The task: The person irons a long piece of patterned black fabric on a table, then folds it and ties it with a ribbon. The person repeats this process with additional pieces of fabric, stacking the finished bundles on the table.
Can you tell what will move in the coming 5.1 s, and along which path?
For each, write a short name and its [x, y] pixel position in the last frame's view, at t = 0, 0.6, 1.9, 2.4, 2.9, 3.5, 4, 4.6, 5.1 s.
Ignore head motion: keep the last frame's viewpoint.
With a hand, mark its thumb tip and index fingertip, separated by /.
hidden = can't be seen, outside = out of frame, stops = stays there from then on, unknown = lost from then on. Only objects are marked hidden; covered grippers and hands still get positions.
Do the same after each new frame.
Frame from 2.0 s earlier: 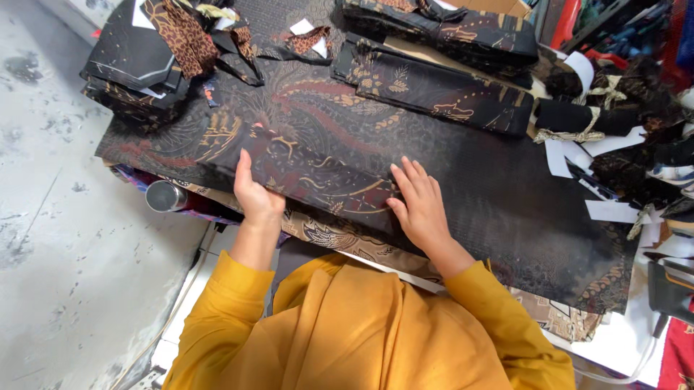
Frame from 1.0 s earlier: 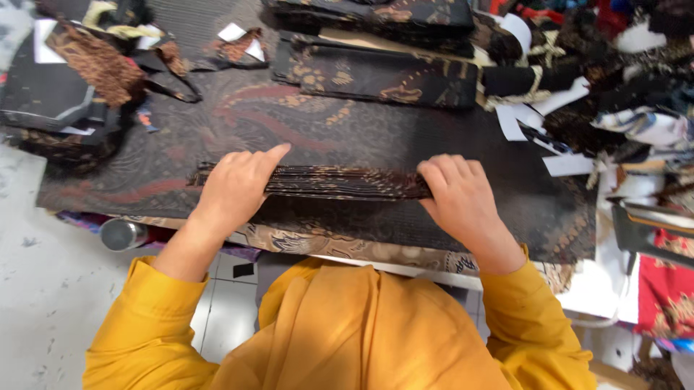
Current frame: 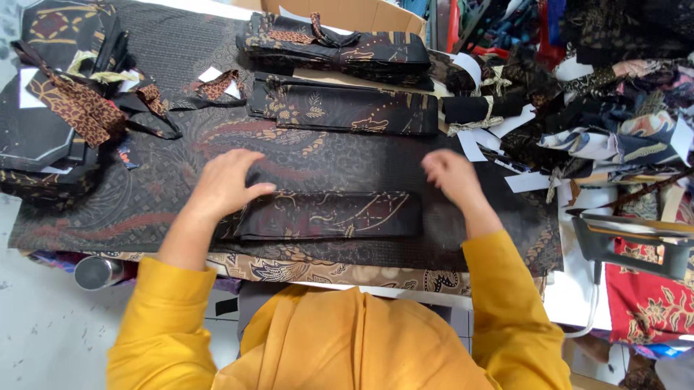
stack of black and gold batik fabric strips: [345, 107] [357, 92] [315, 202] [370, 226] [488, 227] [444, 132] [322, 204] stops
leopard-print fabric tie with white tag: [193, 100] [193, 100] [193, 100] [193, 100] [255, 122] [330, 174] [276, 211] [280, 213] [365, 141]
left hand: [269, 191]/[259, 160] [366, 128]/[359, 57] [293, 255]/[304, 247] [299, 209]/[304, 206] [313, 124]/[311, 125] [297, 197]/[292, 193] [179, 228]/[192, 231] [156, 205]/[168, 201] [303, 149]/[299, 129]
right hand: [426, 162]/[425, 162] [409, 113]/[415, 102] [357, 215]/[359, 184] [398, 252]/[386, 231] [504, 259]/[500, 239] [457, 186]/[455, 147] [387, 201]/[397, 183] [422, 175]/[436, 180] [403, 114]/[400, 113]

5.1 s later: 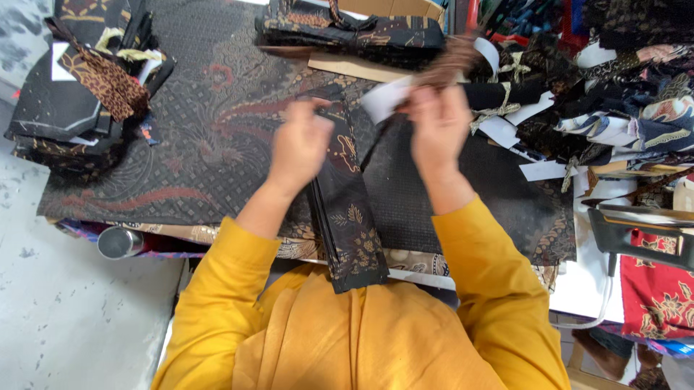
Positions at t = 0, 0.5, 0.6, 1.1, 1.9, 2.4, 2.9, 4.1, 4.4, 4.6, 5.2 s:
leopard-print fabric tie with white tag: [380, 130] [305, 147] [310, 153] [321, 174] [322, 176] [324, 168] [327, 175] [327, 149] [319, 156] [325, 164] [325, 172]
left hand: [319, 136]/[316, 116] [330, 151]/[338, 151] [334, 159]/[338, 156] [321, 177]/[324, 172] [270, 183]/[283, 189] [281, 165]/[296, 164] [279, 178]/[291, 176] [339, 174]/[339, 172] [325, 160]/[328, 152] [324, 172]/[316, 147] [326, 180]/[323, 178]
right hand: [418, 103]/[416, 102] [341, 181]/[343, 175] [335, 186]/[342, 176] [333, 173]/[331, 161] [385, 170]/[390, 156] [373, 144]/[368, 151] [360, 163]/[365, 170] [332, 166]/[332, 151] [336, 178]/[334, 165] [337, 175]/[332, 167] [338, 172]/[338, 172]

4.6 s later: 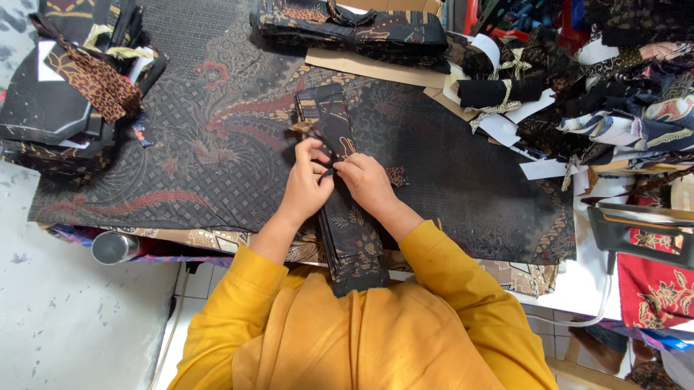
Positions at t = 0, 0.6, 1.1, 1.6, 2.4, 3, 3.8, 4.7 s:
stack of black and gold batik fabric strips: [342, 193] [342, 193] [342, 188] [426, 130] [368, 7] [364, 12] [332, 142] [364, 159]
leopard-print fabric tie with white tag: [329, 166] [330, 173] [333, 172] [415, 141] [372, 48] [369, 57] [342, 181] [335, 143]
tied bundle of black batik fabric: [349, 31] [349, 31] [349, 31] [349, 31] [349, 31] [361, 41] [323, 173] [363, 191]
left hand: [327, 172]/[317, 147] [329, 180]/[325, 179] [313, 177]/[304, 164] [373, 211]/[364, 164] outside [290, 7]/[269, 5] [260, 156]/[238, 136] [326, 161]/[329, 153]
right hand: [340, 175]/[335, 167] [341, 172]/[340, 171] [352, 165]/[359, 158] [450, 86]/[454, 67] [434, 26]/[433, 31] [448, 26]/[447, 34] [394, 189]/[398, 161] [356, 156]/[339, 134]

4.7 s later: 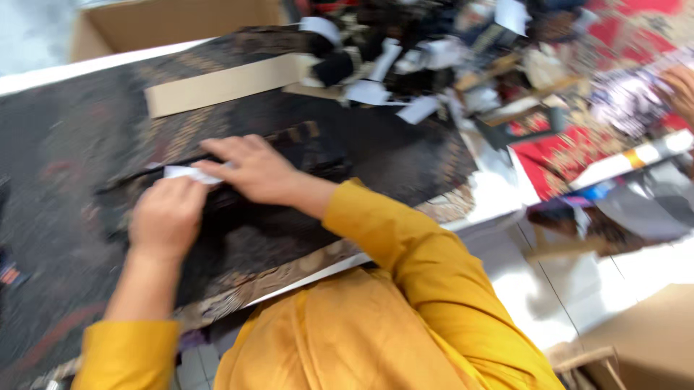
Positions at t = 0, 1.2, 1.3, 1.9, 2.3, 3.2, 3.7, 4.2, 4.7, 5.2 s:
stack of black and gold batik fabric strips: [233, 179] [125, 257] [113, 264] [189, 229] [181, 229] [190, 232] [190, 232] [190, 232] [195, 231] hidden
leopard-print fabric tie with white tag: [201, 177] [156, 250] [148, 255] [196, 217] [191, 218] [216, 223] [205, 218] [152, 286] [123, 297] [123, 297]
tied bundle of black batik fabric: [255, 206] [217, 195] [220, 199] [277, 179] [277, 179] [277, 179] [277, 179] [329, 178] [317, 200] [175, 210]
left hand: [198, 197]/[198, 189] [158, 273]/[131, 255] [141, 276]/[110, 258] [175, 240]/[124, 225] [188, 249]/[156, 231] [177, 247]/[161, 241] [111, 278]/[114, 265] outside [238, 264]/[243, 242] [155, 213]/[116, 184]
right hand: [231, 178]/[200, 166] [232, 184]/[233, 143] [242, 190]/[252, 156] [281, 210]/[281, 190] [211, 265]/[221, 261] [196, 208]/[201, 203] [251, 138]/[242, 159] [352, 182]/[361, 158] [338, 215]/[341, 193] [236, 254]/[229, 212]

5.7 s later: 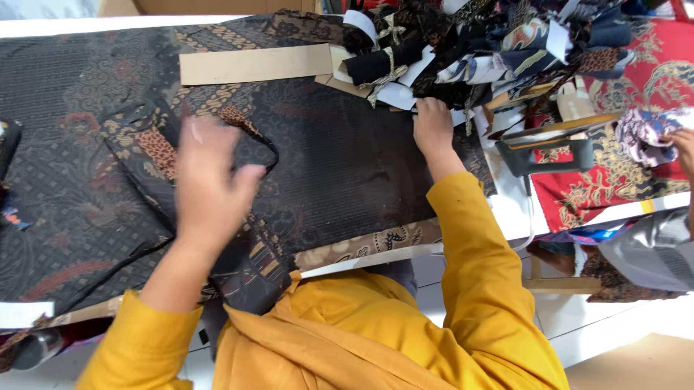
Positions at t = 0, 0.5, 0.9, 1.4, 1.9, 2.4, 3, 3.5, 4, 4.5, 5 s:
leopard-print fabric tie with white tag: [141, 255] [141, 255] [141, 255] [141, 255] [141, 255] [141, 255] [141, 255] [141, 221] [154, 254] [162, 179] [177, 199]
blue and black thread snips: hidden [404, 143] [400, 157] [392, 178] [389, 177] [385, 174] [416, 108] stops
left hand: [254, 180]/[229, 148] [370, 179]/[370, 177] [375, 174]/[373, 171] [376, 173]/[375, 170] [377, 173]/[377, 171] [384, 142]/[385, 140] [151, 220]/[136, 206] [129, 227]/[117, 229] [92, 305]/[78, 302] [156, 195]/[167, 174] [156, 179]/[175, 172]
right hand: [408, 113]/[413, 101] [415, 130]/[413, 119] [409, 149]/[408, 138] [388, 184]/[398, 176] [380, 181]/[392, 176] [381, 177]/[392, 171] [376, 131]/[380, 124] [284, 108]/[290, 110] [276, 133]/[282, 133] [236, 138]/[232, 138] [191, 206]/[155, 182]

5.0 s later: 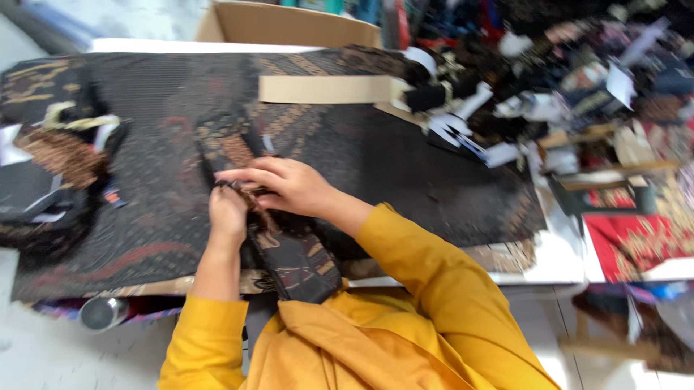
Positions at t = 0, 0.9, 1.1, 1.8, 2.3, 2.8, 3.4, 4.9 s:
leopard-print fabric tie with white tag: [247, 197] [264, 199] [269, 189] [262, 212] [243, 211] [258, 204] [245, 197] [286, 201]
left hand: [234, 177]/[250, 174] [273, 210]/[268, 208] [284, 204]/[270, 198] [228, 236]/[229, 239] [248, 239]/[234, 225] [238, 187]/[247, 193] [273, 190]/[276, 198] [239, 189]/[236, 184]
right hand: [265, 202]/[244, 175] [277, 202]/[279, 197] [272, 194]/[276, 196] [288, 198]/[285, 192] [287, 190]/[292, 187] [290, 191]/[292, 188] [274, 195]/[264, 183] [297, 228]/[298, 212]

